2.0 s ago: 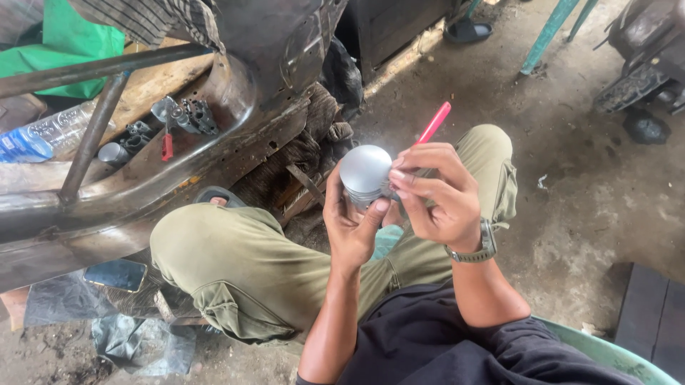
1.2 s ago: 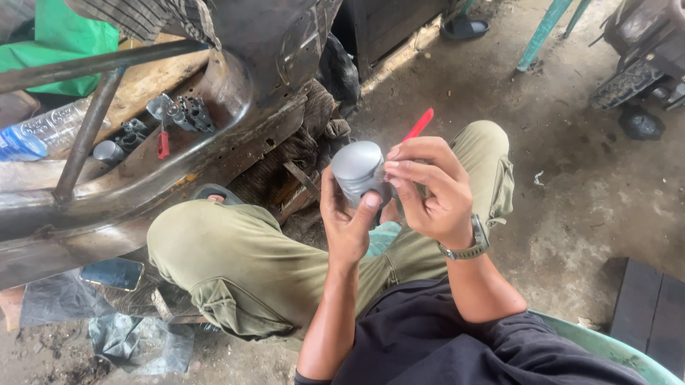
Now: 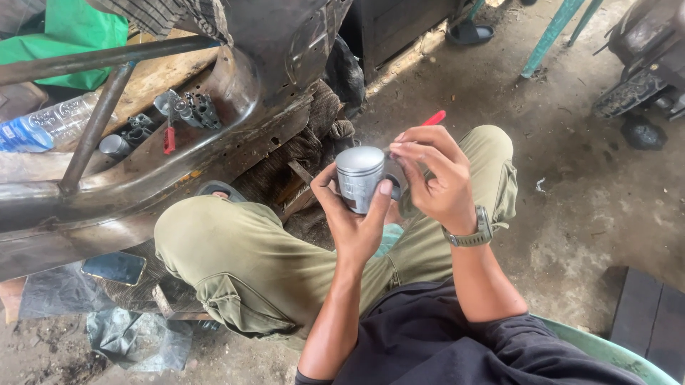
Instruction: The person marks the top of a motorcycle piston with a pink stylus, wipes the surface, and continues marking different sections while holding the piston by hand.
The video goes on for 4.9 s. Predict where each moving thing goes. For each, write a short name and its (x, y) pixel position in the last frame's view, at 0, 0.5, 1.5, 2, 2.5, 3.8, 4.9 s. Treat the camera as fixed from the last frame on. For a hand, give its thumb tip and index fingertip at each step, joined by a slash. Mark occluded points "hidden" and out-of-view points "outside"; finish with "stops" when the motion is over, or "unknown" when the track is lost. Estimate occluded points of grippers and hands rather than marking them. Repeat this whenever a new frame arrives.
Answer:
silver motorcycle piston: (361, 178) (363, 174) (364, 173) (368, 175) (366, 179) (374, 173) (382, 173)
left hand: (390, 188)/(341, 166) (384, 189)/(336, 164) (396, 188)/(335, 168) (400, 187)/(340, 172) (393, 193)/(339, 176) (389, 194)/(344, 149) (375, 187)/(360, 141)
right hand: (398, 151)/(393, 149) (400, 152)/(393, 149) (390, 167)/(388, 161) (397, 162)/(397, 156) (403, 154)/(399, 148) (410, 155)/(404, 149) (417, 149)/(412, 144)

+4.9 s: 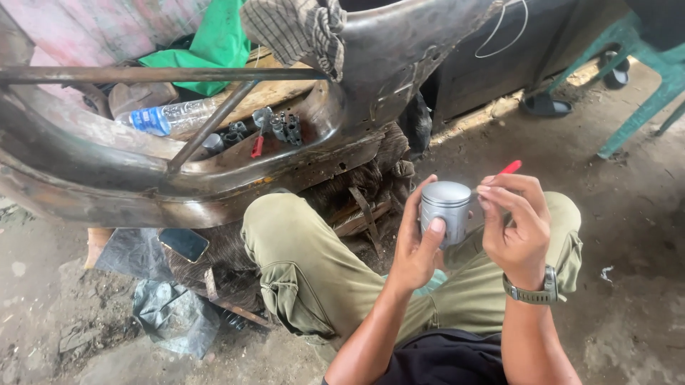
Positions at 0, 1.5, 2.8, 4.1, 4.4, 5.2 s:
silver motorcycle piston: (445, 211) (433, 204) (433, 205) (431, 204) (434, 202) (440, 207)
pink-red stylus tool: (505, 171) (530, 167) (536, 175) (519, 180) (504, 184) (525, 178)
left hand: (437, 222)/(429, 178) (450, 225)/(409, 179) (453, 224)/(408, 180) (456, 223)/(409, 179) (457, 223)/(414, 180) (457, 224)/(420, 184)
right hand: (485, 195)/(480, 189) (504, 188)/(498, 182) (494, 197)/(488, 196) (485, 207)/(476, 210) (466, 215)/(456, 218) (488, 201)/(477, 198)

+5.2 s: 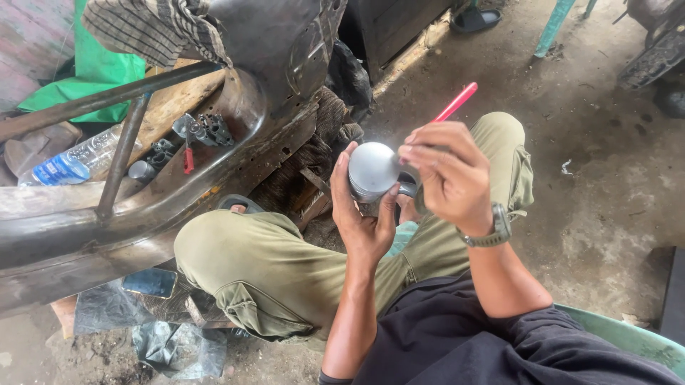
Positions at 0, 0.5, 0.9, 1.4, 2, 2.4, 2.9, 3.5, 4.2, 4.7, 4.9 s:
pink-red stylus tool: (442, 117) (441, 118) (427, 131) (434, 128) (431, 126) (419, 135) (424, 133) (423, 131) (429, 132) (429, 128) (423, 129)
right hand: (413, 153)/(402, 153) (410, 150)/(401, 154) (395, 172)/(394, 187) (403, 166)/(397, 166) (402, 176)/(394, 164) (388, 196)/(384, 185) (396, 185)/(393, 178) (397, 188)/(392, 179) (408, 177)/(403, 167) (404, 177)/(399, 166) (398, 188)/(391, 178)

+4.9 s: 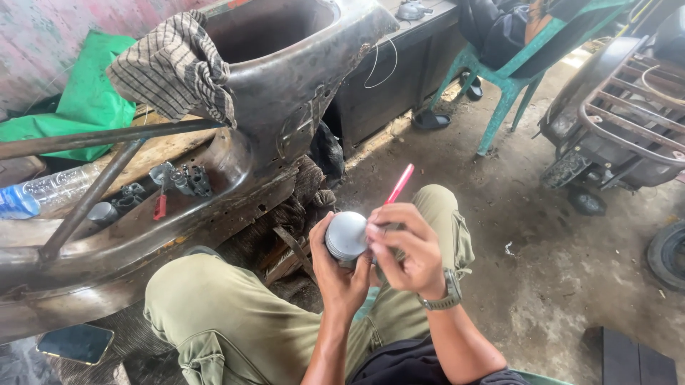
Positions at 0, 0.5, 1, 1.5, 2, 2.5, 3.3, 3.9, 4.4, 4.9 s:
pink-red stylus tool: (394, 195) (397, 196) (390, 196) (392, 199) (423, 200) (410, 212) (409, 194) (405, 192) (398, 192) (396, 192)
right hand: (372, 241)/(366, 232) (374, 229)/(367, 227) (372, 243)/(366, 234) (373, 233)/(365, 231) (377, 234)/(371, 231) (383, 229)/(370, 228) (381, 231)/(367, 228) (376, 229)/(368, 227) (374, 233)/(363, 232) (375, 237)/(365, 233)

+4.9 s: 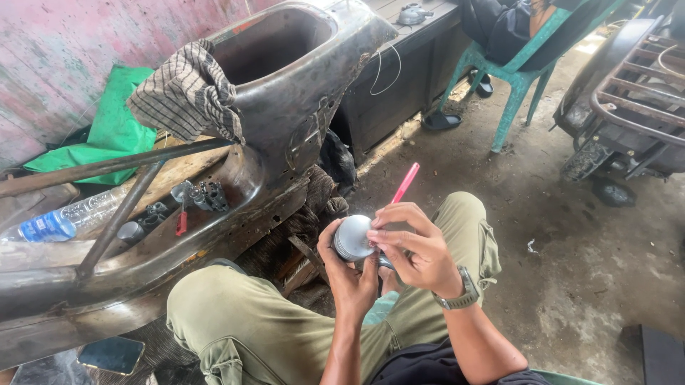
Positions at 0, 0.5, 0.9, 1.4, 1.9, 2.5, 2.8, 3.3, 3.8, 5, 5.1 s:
pink-red stylus tool: (398, 196) (399, 195) (405, 194) (404, 197) (398, 197) (411, 190) (406, 196) (399, 197) (400, 197) (409, 195) (397, 199)
right hand: (381, 241)/(370, 238) (378, 244)/(369, 242) (385, 229)/(374, 231) (383, 237)/(376, 239) (377, 246)/(375, 247) (388, 226)/(382, 220) (386, 234)/(376, 231) (378, 240)/(372, 237) (378, 243)/(373, 239) (383, 230)/(377, 223) (374, 250)/(369, 242)

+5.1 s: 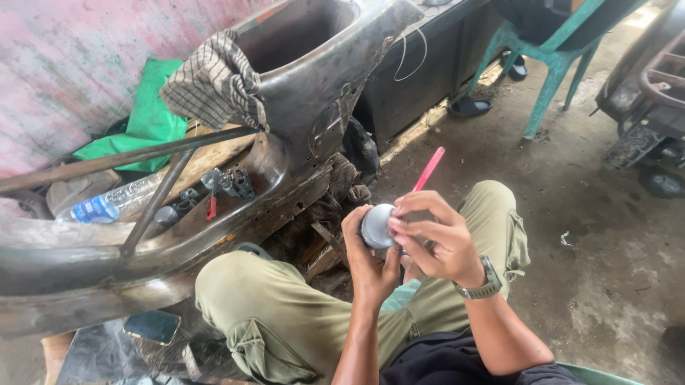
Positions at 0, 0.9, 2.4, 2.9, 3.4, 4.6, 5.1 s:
silver motorcycle piston: (379, 227) (389, 225) (388, 230) (390, 229) (392, 231) (393, 235) (394, 236)
pink-red stylus tool: (421, 183) (434, 178) (433, 183) (440, 180) (440, 180) (437, 180) (444, 183)
left hand: (401, 235)/(367, 210) (410, 239)/(375, 208) (410, 242)/(376, 211) (411, 241)/(376, 208) (410, 245)/(376, 211) (393, 240)/(380, 215) (389, 242)/(381, 218)
right hand: (396, 234)/(391, 226) (409, 213)/(407, 207) (402, 231)/(401, 228) (410, 215)/(405, 208) stops

